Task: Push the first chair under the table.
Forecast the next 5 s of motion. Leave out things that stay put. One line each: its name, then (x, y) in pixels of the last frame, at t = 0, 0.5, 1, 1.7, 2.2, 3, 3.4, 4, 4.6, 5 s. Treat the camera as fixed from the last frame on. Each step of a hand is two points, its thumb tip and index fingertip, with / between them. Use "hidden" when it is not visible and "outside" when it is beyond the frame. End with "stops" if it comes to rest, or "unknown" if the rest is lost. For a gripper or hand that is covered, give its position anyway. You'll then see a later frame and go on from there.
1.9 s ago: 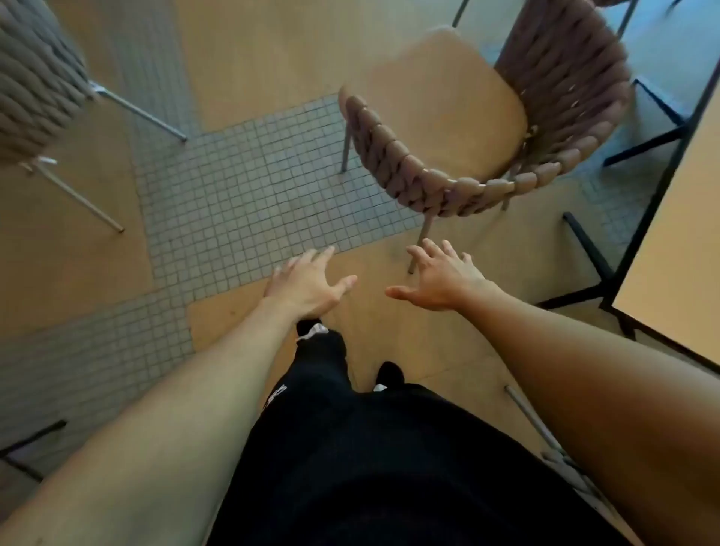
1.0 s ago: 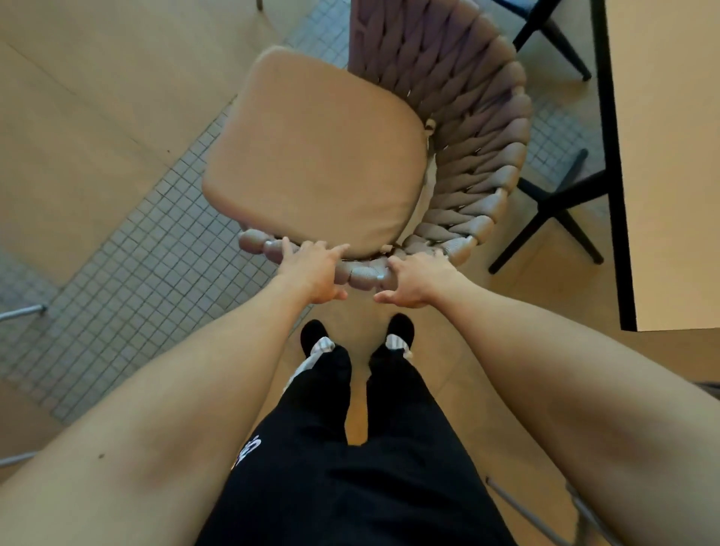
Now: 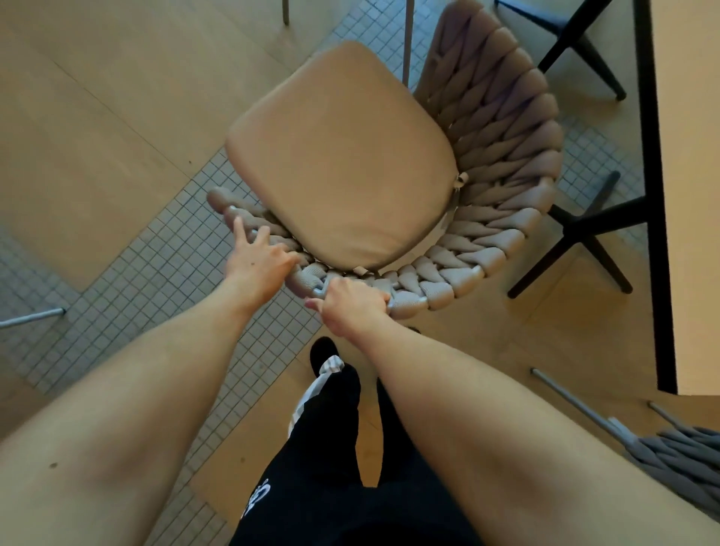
woven-back chair with tan cushion: (377, 169) (378, 165) (375, 169) (375, 180) (376, 177) (376, 180) (367, 176) (366, 175) (361, 176) (379, 183)
left hand: (281, 267)/(302, 257) (367, 324)/(369, 300) (390, 303)/(400, 290) (290, 293)/(305, 277) (393, 322)/(397, 293) (348, 304)/(366, 296) (297, 290)/(319, 277) (406, 323)/(412, 300) (380, 313)/(395, 300) (315, 298)/(333, 287)
right hand: (308, 298)/(335, 290) (403, 323)/(400, 293) (438, 303)/(443, 281) (351, 318)/(365, 295) (436, 321)/(428, 286) (397, 329)/(412, 299) (346, 331)/(362, 300) (462, 321)/(445, 287) (417, 328)/(425, 297) (350, 334)/(366, 313)

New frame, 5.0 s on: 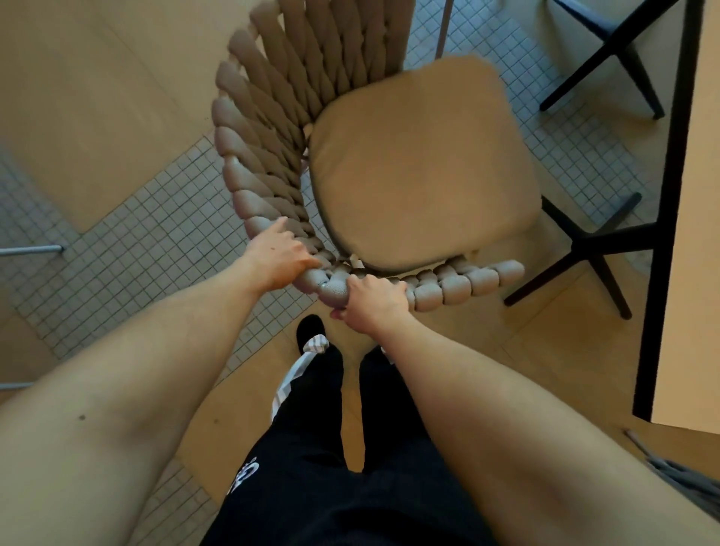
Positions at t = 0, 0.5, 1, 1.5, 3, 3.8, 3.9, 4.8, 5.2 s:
left hand: (303, 268)/(323, 261) (366, 325)/(366, 294) (400, 306)/(413, 291) (374, 300)/(390, 290) (283, 288)/(267, 244) (146, 267)/(143, 207) (144, 251)/(145, 191) (185, 132)/(232, 92) (181, 105)/(252, 90)
right hand: (332, 309)/(352, 292) (400, 327)/(403, 293) (450, 317)/(454, 286) (421, 314)/(431, 288) (288, 321)/(322, 274) (160, 275)/(213, 227) (161, 260)/(214, 214) (185, 158)/(260, 158) (177, 121)/(258, 154)

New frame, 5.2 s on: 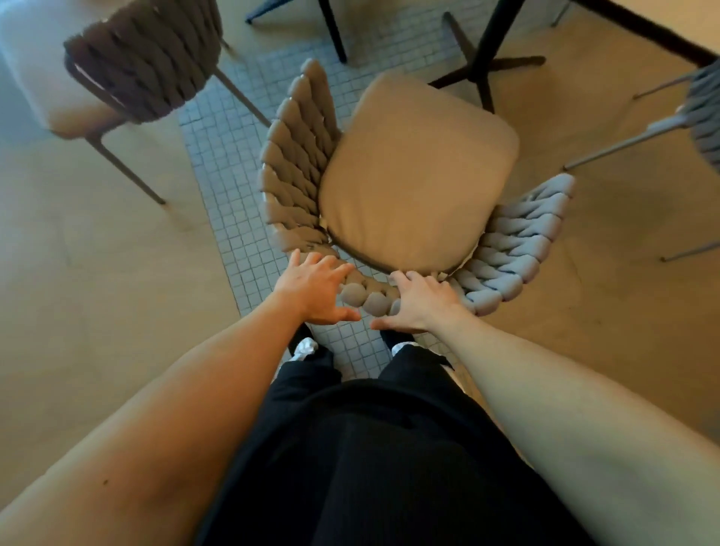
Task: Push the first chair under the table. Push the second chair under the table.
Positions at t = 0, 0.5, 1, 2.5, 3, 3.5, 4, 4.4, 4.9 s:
woven-back chair with tan cushion: (411, 191) (403, 197) (407, 185) (438, 139) (446, 118) stops
left hand: (363, 314)/(353, 259) (318, 297)/(346, 265) (321, 264)/(346, 251) (366, 190)/(392, 173) (369, 176)/(373, 137) (308, 145)/(294, 110) (197, 109)/(174, 80) (124, 88)/(100, 63) (92, 42)/(61, 19)
right hand: (369, 324)/(394, 277) (341, 317)/(375, 297) (354, 283)/(382, 278) (394, 203)/(419, 205) (373, 186)/(402, 163) (314, 155)/(334, 123) (211, 112)/(228, 78) (138, 85)/(157, 53) (109, 28)/(123, 6)

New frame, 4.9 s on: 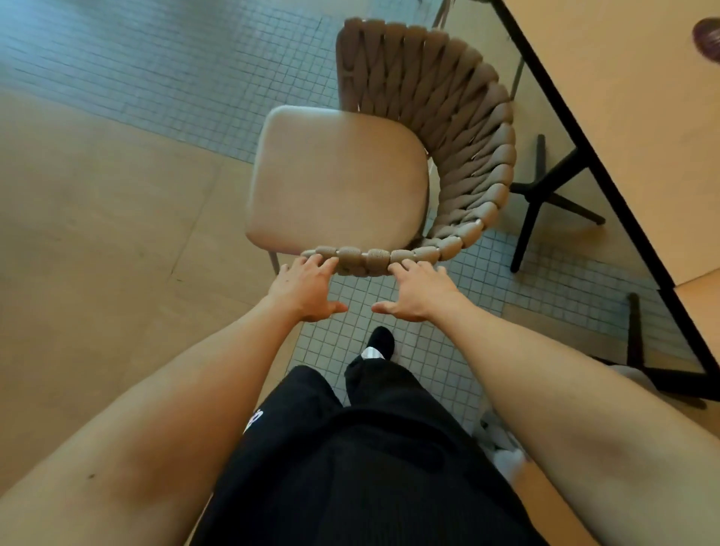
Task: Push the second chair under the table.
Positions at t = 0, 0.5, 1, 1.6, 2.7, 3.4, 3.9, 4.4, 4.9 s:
woven-back chair with beige seat: (371, 169) (370, 170) (366, 168) (362, 166) (360, 168) (357, 169) (354, 169) (354, 171) (352, 175)
left hand: (347, 304)/(336, 254) (363, 277)/(352, 244) (329, 260)/(349, 247) (275, 234)/(295, 224) (361, 267)/(373, 261) (289, 256)/(306, 249) (334, 272)/(339, 255) (369, 261)/(381, 247) (329, 265)/(343, 259)
right hand: (370, 304)/(392, 264) (394, 273)/(408, 252) (381, 269)/(401, 257) (318, 260)/(335, 254) (424, 260)/(427, 246) (358, 272)/(362, 258) (385, 271)/(377, 251) (420, 258)/(413, 229) (375, 277)/(386, 254)

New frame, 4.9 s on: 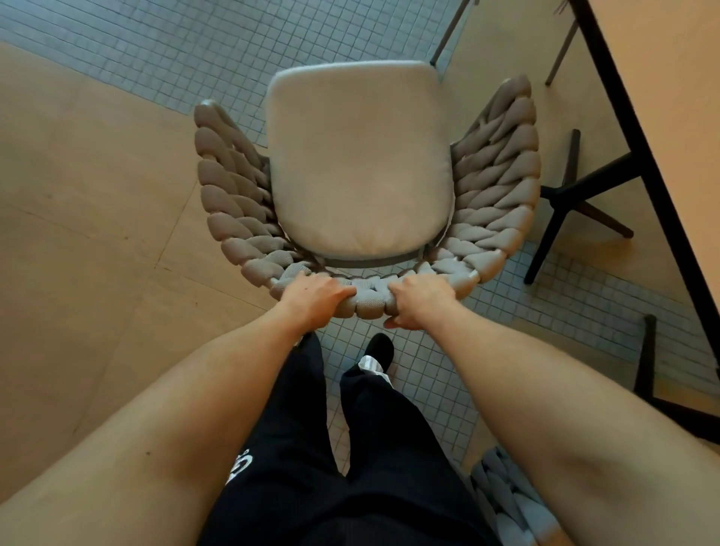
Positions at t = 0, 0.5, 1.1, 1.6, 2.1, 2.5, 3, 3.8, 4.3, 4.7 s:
woven-back chair with beige seat: (362, 180) (364, 181) (363, 185) (361, 186) (343, 182) (337, 184) (339, 188) (345, 201) (344, 209) (340, 204)
left hand: (329, 303)/(346, 294) (275, 294)/(296, 278) (379, 321)/(386, 298) (359, 316)/(376, 303) (282, 309)/(307, 299) (320, 346)/(328, 306) (371, 330)/(377, 305) (293, 340)/(312, 329) (274, 352)/(297, 326) (304, 338)/(301, 294)
right hand: (383, 324)/(397, 292) (335, 323)/(348, 295) (427, 328)/(422, 291) (402, 333)/(415, 306) (321, 337)/(338, 314) (356, 344)/(359, 309) (415, 328)/(419, 289) (344, 360)/(371, 334) (319, 374)/(346, 344) (302, 352)/(342, 309)

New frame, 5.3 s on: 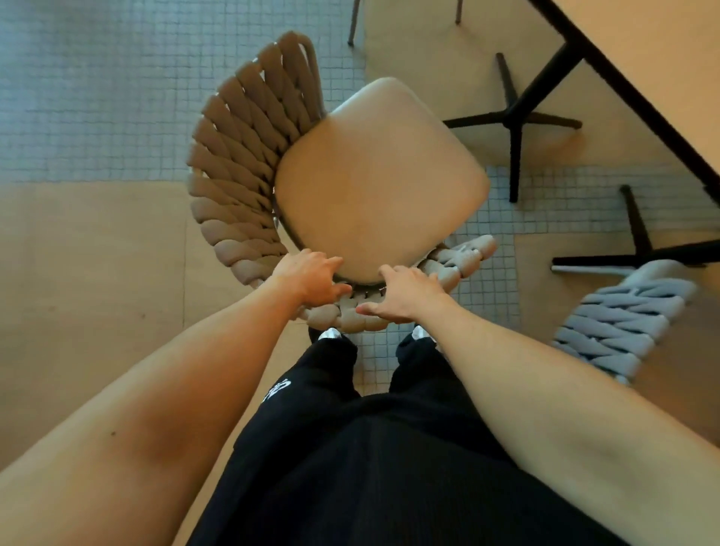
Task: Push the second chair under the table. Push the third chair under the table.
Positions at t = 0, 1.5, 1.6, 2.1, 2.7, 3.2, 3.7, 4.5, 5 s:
woven-back chair with beige seat: (349, 186) (349, 186) (349, 186) (350, 190) (383, 182) (433, 166) (450, 162) stops
left hand: (350, 284)/(339, 257) (256, 276)/(277, 238) (239, 271)/(268, 231) (212, 229)/(239, 236) (265, 220)/(292, 224) (326, 200)/(348, 206) (351, 201)/(368, 204) (370, 195)/(383, 179) (341, 134)/(342, 122)
right hand: (356, 306)/(383, 278) (251, 298)/(302, 289) (246, 289)/(296, 281) (242, 284)/(274, 283) (296, 267)/(321, 268) (360, 246)/(381, 248) (390, 246)/(408, 248) (385, 223)/(415, 218) (338, 161)/(371, 148)

